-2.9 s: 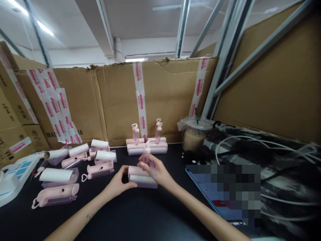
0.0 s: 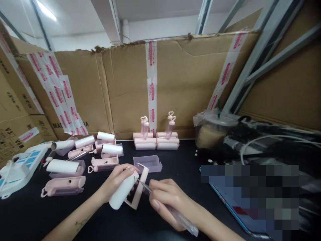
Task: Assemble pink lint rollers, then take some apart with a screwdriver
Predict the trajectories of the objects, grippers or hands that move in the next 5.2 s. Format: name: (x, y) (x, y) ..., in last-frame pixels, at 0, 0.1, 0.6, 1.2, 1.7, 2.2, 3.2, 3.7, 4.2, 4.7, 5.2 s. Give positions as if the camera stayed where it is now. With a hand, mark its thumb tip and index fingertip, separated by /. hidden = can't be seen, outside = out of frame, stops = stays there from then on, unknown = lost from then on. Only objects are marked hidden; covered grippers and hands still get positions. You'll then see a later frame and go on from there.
clear-handled screwdriver: (172, 211) (172, 210) (187, 173) (186, 166) (183, 164) (180, 163) (177, 159) (169, 191) (183, 169) (186, 182) (180, 178)
pink roller head frame: (140, 188) (140, 189) (144, 185) (144, 185) (144, 185) (144, 185) (144, 185) (146, 185) (147, 188) (149, 191) (148, 191)
translucent roller handle with heart loop: hidden hidden (166, 202) (166, 202) (166, 202) (166, 202) (166, 202) (169, 200) (152, 194) (133, 188) (133, 188)
white adhesive roll: (123, 191) (123, 192) (134, 167) (141, 148) (140, 153) (138, 152) (144, 154) (143, 152) stops
left hand: (134, 168)/(138, 169) (135, 169)/(139, 171) (155, 149)/(147, 159) (134, 140)/(135, 137) (133, 145)/(134, 141) (132, 146)/(133, 142) (139, 163)/(140, 148) (132, 169)/(125, 172) unknown
right hand: (153, 200)/(157, 209) (153, 199)/(157, 210) (166, 158)/(171, 170) (168, 152)/(169, 166) (166, 152)/(168, 165) (165, 153)/(167, 165) (165, 152)/(163, 161) (157, 196)/(159, 189) (174, 157)/(157, 158) (170, 169)/(169, 186) (168, 166)/(166, 183)

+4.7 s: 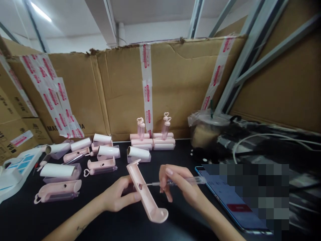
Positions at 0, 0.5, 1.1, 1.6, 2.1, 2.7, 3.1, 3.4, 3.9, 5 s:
clear-handled screwdriver: (181, 181) (175, 178) (169, 183) (169, 183) (172, 185) (167, 186) (189, 173) (154, 191) (164, 200) (153, 161)
pink roller head frame: (144, 192) (144, 192) (142, 201) (141, 195) (142, 194) (142, 198) (144, 177) (145, 174) (147, 185) (145, 152)
translucent roller handle with heart loop: (128, 190) (129, 190) (126, 196) (125, 191) (127, 191) (126, 192) (131, 183) (121, 192) (130, 218) hidden
left hand: (140, 194)/(143, 191) (139, 197)/(141, 192) (140, 205)/(136, 199) (139, 198)/(135, 193) (141, 199)/(137, 196) (141, 207)/(139, 199) (142, 190)/(140, 183) (141, 187)/(143, 185) (156, 203)/(150, 204) (156, 173)/(153, 170)
right hand: (165, 169)/(164, 186) (163, 166)/(162, 184) (159, 169)/(158, 191) (158, 168)/(157, 186) (157, 171)/(156, 190) (156, 171)/(155, 191) (170, 158)/(157, 158) (134, 181)/(142, 177) (141, 193)/(151, 191) (139, 153)/(150, 157)

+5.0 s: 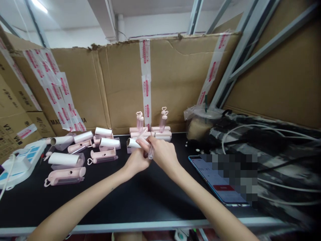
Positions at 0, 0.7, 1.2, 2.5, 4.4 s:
clear-handled screwdriver: (151, 149) (176, 126) (144, 160) (119, 161) (160, 161)
pink roller head frame: (144, 139) (169, 130) (134, 159) (112, 182) (105, 172)
translucent roller handle with heart loop: hidden (135, 174) (141, 182) hidden (99, 180)
white adhesive roll: (133, 143) (133, 143) (133, 143) (101, 161) (103, 158)
clear purple roller cover: (131, 149) (131, 149) (131, 149) (100, 168) hidden
pink roller head frame: (161, 134) (161, 134) (161, 134) (161, 134) (133, 162)
translucent roller handle with heart loop: (163, 122) (163, 122) (163, 122) (163, 122) (159, 181)
white adhesive roll: (163, 139) (163, 139) (163, 139) (163, 139) (126, 157)
left hand: (153, 159)/(151, 157) (147, 170)/(144, 170) (142, 188)/(151, 185) (103, 186)/(115, 179) (132, 147)/(131, 147)
right hand: (139, 142)/(148, 145) (163, 121)/(167, 131) (137, 165)/(135, 154) (108, 169)/(113, 157) (157, 180)/(147, 172)

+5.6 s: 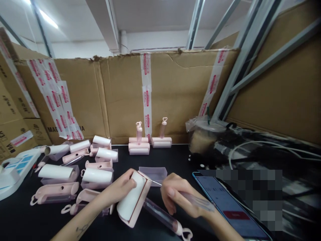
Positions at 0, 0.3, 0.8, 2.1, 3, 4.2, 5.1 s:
clear-handled screwdriver: (186, 195) (171, 198) (160, 218) (178, 212) (120, 222) (177, 170) (169, 167)
pink roller head frame: (140, 202) (142, 198) (137, 196) (142, 200) (139, 202) (139, 202) (146, 190)
translucent roller handle with heart loop: (165, 219) (159, 202) hidden hidden (162, 207) (162, 207) (165, 221)
white adhesive roll: (131, 196) (132, 194) (129, 192) hidden hidden (137, 160) (147, 161)
clear purple roller cover: (152, 175) (152, 175) (152, 175) (152, 175) (152, 175) (152, 175) (148, 169)
left hand: (134, 182)/(141, 179) (134, 182)/(140, 174) (138, 173)/(138, 174) unknown
right hand: (168, 187)/(172, 210) (151, 185)/(154, 197) (141, 191)/(143, 194) (152, 204)/(168, 203) (111, 237)/(111, 227) (159, 156)/(156, 156) (154, 173)/(153, 153)

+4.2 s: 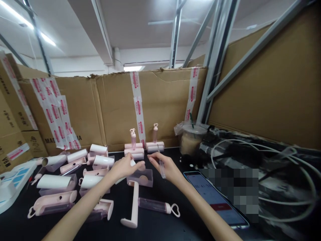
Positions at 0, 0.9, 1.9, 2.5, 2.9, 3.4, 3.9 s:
clear-handled screwdriver: (161, 166) (157, 165) (159, 168) (168, 169) (163, 183) (163, 179) (163, 179)
pink roller head frame: (134, 204) (140, 190) (137, 171) (137, 187) (140, 183) (151, 186) hidden
translucent roller handle with heart loop: (156, 206) (159, 217) (131, 187) (129, 187) (128, 187) (123, 185) (130, 176)
white adhesive roll: (131, 164) (140, 165) stops
clear purple roller cover: (140, 177) (141, 170) (139, 167) stops
left hand: (141, 162)/(134, 159) (139, 201)/(138, 194) (142, 181)/(140, 185) (139, 192)/(138, 183) (133, 186)/(136, 179) (136, 183)/(138, 183) (142, 184)/(133, 189)
right hand: (150, 158)/(148, 158) (147, 174)/(146, 157) (147, 174)/(151, 172) (163, 164)/(162, 161) (163, 170)/(156, 167) (138, 176)/(142, 176) unknown

